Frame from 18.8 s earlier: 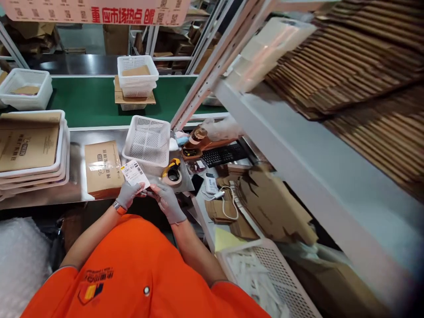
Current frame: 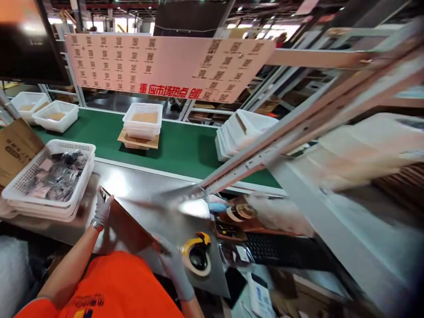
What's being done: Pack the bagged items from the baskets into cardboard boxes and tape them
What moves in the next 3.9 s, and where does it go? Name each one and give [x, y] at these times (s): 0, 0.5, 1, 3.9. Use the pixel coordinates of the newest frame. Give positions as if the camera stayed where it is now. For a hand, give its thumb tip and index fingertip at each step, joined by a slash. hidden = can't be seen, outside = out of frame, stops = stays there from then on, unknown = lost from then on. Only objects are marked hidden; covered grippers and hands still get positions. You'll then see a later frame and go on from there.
brown cardboard box: [129, 228] [130, 212] [130, 208] [130, 230]
yellow tape dispenser: [197, 254] [197, 254] [197, 254] [145, 223]
left hand: [112, 193]/[104, 185] [118, 199]/[115, 184] [117, 197]/[123, 190] [120, 199]/[123, 199]
right hand: [151, 244]/[147, 237] [159, 216]/[158, 213] [149, 200]/[151, 194] [149, 223]/[147, 220]

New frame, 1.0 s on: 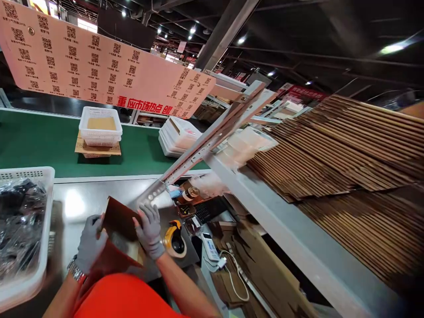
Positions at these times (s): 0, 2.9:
brown cardboard box: [121, 237] [127, 262]
yellow tape dispenser: [175, 239] [136, 243]
left hand: [103, 230]/[106, 217] [106, 231]/[107, 228]
right hand: [137, 217]/[137, 210] [150, 246]/[142, 242]

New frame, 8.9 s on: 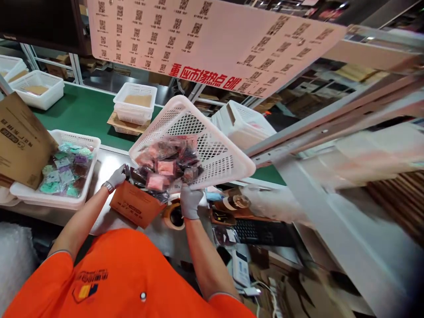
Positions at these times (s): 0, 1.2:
large white plastic basket: [189, 146] [211, 142]
pile of dark and pink bagged items: [167, 163] [151, 180]
left hand: [126, 176]/[128, 166] [123, 182]/[125, 179]
right hand: [184, 183]/[184, 183] [194, 172]/[195, 175]

